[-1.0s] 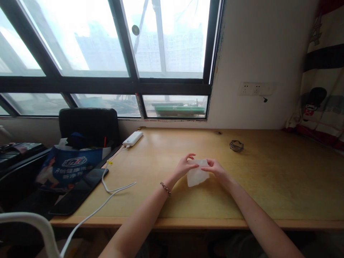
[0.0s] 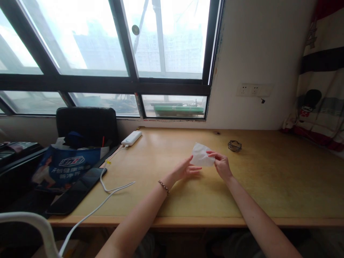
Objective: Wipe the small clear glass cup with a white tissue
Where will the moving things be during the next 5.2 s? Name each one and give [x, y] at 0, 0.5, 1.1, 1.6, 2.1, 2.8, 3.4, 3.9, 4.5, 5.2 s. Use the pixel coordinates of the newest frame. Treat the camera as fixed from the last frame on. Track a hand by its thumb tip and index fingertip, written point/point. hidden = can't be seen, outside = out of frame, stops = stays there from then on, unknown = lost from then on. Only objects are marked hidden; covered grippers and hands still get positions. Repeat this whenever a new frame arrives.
white tissue: [202, 156] [198, 162] [198, 162] [199, 161] [206, 159] [198, 159] [202, 164] [197, 161] [204, 164] [209, 161]
left hand: [193, 155]/[198, 159] [196, 162]/[197, 160] [193, 162]/[196, 159] [191, 165]/[194, 163] [194, 168]/[194, 170] [199, 162]/[201, 162] [201, 168]/[203, 166] [198, 162]/[196, 152] [204, 170]/[207, 167] [202, 167]/[205, 169]
right hand: [212, 159]/[209, 157] [202, 163]/[201, 157] [207, 161]/[206, 159] [210, 155]/[206, 155] [213, 154]/[215, 150] [205, 162]/[196, 160] [213, 152]/[206, 148] [209, 157]/[200, 153] [213, 153]/[200, 157] [219, 149]/[211, 149]

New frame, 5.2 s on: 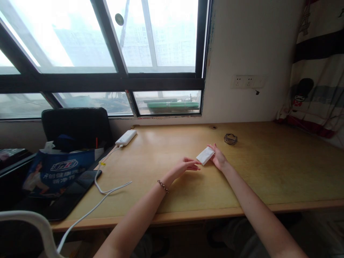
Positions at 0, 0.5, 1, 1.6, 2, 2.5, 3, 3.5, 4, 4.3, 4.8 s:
white tissue: [205, 156] [209, 160] [238, 159] [235, 158] stops
left hand: [198, 162]/[201, 164] [194, 165]/[196, 167] [194, 165]/[196, 168] [190, 154]/[191, 147] [189, 155]/[194, 153] [191, 158]/[194, 156] stops
right hand: [215, 143]/[207, 144] [201, 168]/[205, 161] [233, 164]/[233, 159] [186, 155]/[184, 147] [186, 155]/[181, 155] [185, 156]/[180, 158] stops

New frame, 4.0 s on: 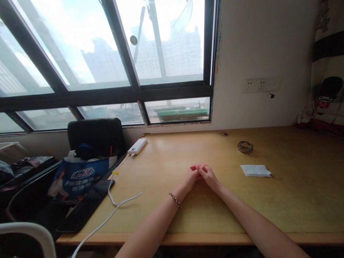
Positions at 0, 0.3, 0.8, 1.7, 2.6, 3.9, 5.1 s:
white tissue: [256, 171] [256, 171] [256, 171] [256, 171] [256, 171] [256, 171] [209, 174]
right hand: [197, 167]/[192, 169] [196, 167]/[192, 169] [197, 167]/[192, 168] [196, 166]/[192, 168] [196, 167]/[192, 168] [224, 159]/[230, 155] [206, 166]/[204, 164]

